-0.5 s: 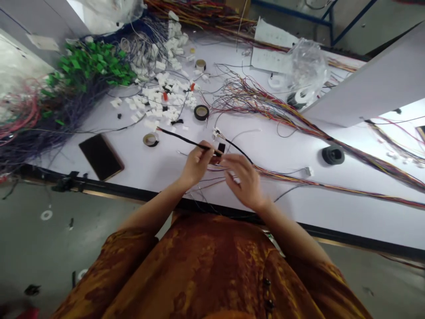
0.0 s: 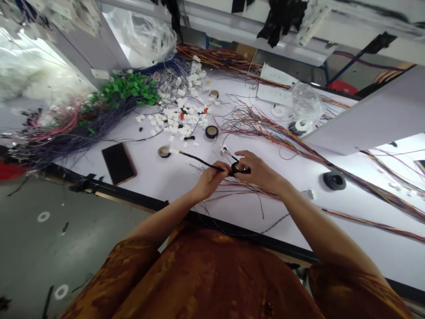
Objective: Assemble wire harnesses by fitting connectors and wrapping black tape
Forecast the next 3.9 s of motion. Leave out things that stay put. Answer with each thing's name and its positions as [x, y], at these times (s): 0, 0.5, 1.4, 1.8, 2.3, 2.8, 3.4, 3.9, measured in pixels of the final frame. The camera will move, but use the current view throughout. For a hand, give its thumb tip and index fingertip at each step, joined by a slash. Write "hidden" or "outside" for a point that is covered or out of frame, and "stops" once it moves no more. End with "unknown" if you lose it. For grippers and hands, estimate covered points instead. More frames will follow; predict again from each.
black tape roll: [235, 167] [237, 170] [266, 163] stops
multicolored wire harness with black-taped branches and white connectors: [236, 176] [231, 174] [226, 177] [220, 176] [233, 183] [238, 186] [238, 184] [236, 183]
left hand: [230, 173]/[229, 174] [230, 171]/[230, 171] [222, 165]/[219, 170] [217, 169]/[216, 173] [221, 176]/[220, 178] [220, 194]/[224, 191] [222, 191]/[228, 188] [220, 190]/[226, 187]
right hand: [237, 174]/[239, 174] [235, 171]/[233, 172] [237, 169]/[234, 163] [212, 164]/[212, 165] [244, 173]/[246, 173] [252, 169]/[249, 168] [248, 180]/[247, 183] [248, 177]/[248, 180]

